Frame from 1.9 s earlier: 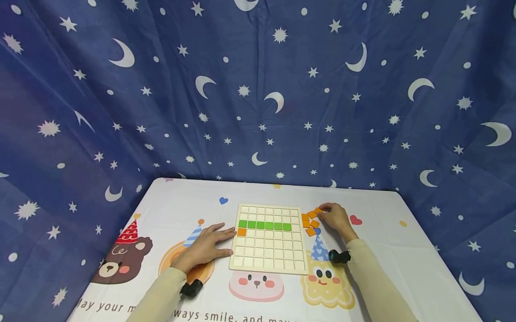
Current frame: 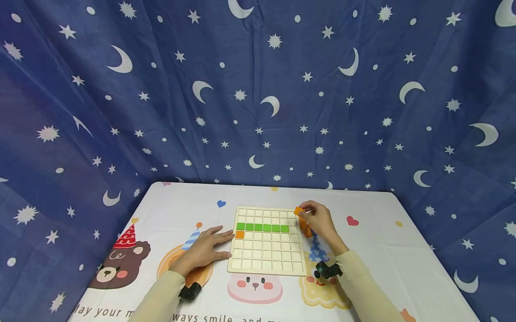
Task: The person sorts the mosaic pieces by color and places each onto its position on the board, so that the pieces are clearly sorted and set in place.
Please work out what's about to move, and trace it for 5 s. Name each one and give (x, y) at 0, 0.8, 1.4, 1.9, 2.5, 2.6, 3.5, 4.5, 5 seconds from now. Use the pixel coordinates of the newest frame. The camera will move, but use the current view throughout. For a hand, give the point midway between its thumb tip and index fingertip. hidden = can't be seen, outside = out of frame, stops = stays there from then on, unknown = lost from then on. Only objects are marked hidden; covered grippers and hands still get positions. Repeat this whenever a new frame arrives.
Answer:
orange square mosaic tile: (298, 211) (278, 215) (262, 220) (253, 226) (249, 231) (249, 231) (249, 235) stops
right hand: (299, 210) (278, 215) (263, 220) (254, 226) (251, 229) (251, 230) (250, 233) (255, 229) (264, 227)

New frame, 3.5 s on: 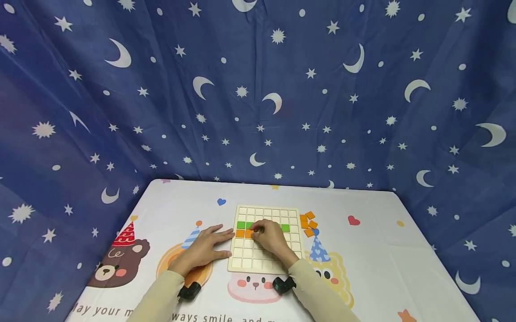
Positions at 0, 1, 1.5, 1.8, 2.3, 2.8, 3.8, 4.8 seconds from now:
right hand: (251, 232) (256, 228) (265, 227) (275, 225) (294, 224) (307, 225) (315, 227) (316, 224)

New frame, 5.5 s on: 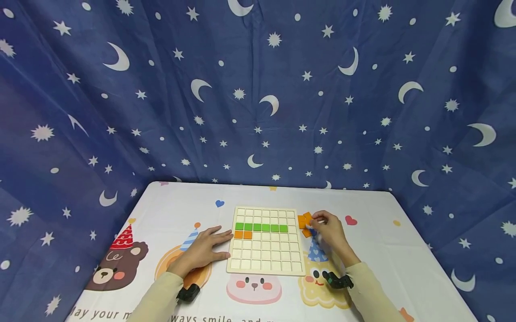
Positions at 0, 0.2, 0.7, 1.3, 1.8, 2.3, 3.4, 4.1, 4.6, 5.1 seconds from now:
orange square mosaic tile: (308, 221) (305, 220) (294, 222) (278, 224) (263, 225) (255, 228) (256, 234) stops
right hand: (311, 219) (308, 219) (296, 221) (279, 223) (265, 226) (257, 227) (258, 232) (258, 234) (260, 227) (269, 224)

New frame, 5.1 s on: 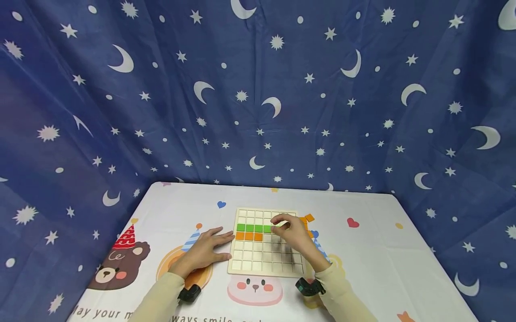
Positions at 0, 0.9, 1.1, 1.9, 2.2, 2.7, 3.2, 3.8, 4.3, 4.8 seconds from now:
orange square mosaic tile: (308, 234) (308, 234) (308, 234) (308, 234) (308, 234) (308, 234) (310, 233) (305, 229) (296, 229) (286, 231)
right hand: (270, 226) (300, 221) (305, 221) (310, 229) (309, 230) (309, 233) (312, 232) (307, 228) (297, 228) (287, 230)

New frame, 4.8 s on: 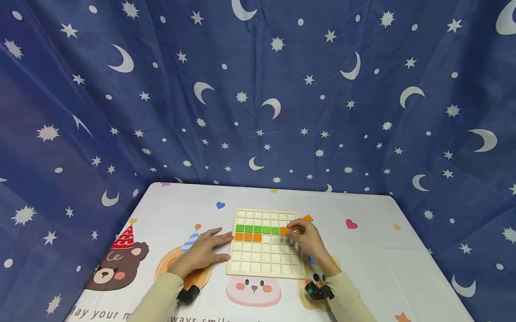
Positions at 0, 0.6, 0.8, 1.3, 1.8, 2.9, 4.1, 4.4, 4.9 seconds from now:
orange square mosaic tile: (285, 232) (274, 231) (270, 233) (267, 236) stops
right hand: (286, 231) (275, 232) (272, 232) (269, 234) (267, 235) (268, 233) (300, 220) (306, 218) (309, 217)

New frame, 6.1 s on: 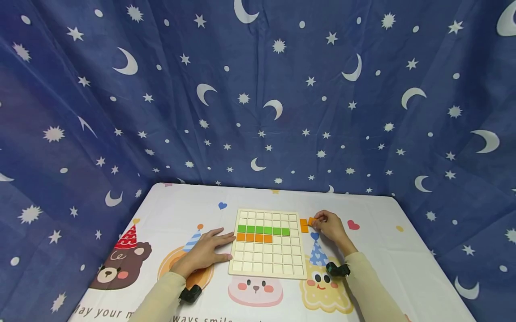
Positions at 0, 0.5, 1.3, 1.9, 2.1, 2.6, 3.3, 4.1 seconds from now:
orange square mosaic tile: (311, 222) (304, 224) (287, 228) (278, 234) (277, 236) stops
right hand: (313, 221) (305, 223) (288, 228) (280, 233) (279, 235) (278, 236) (278, 237) (298, 226)

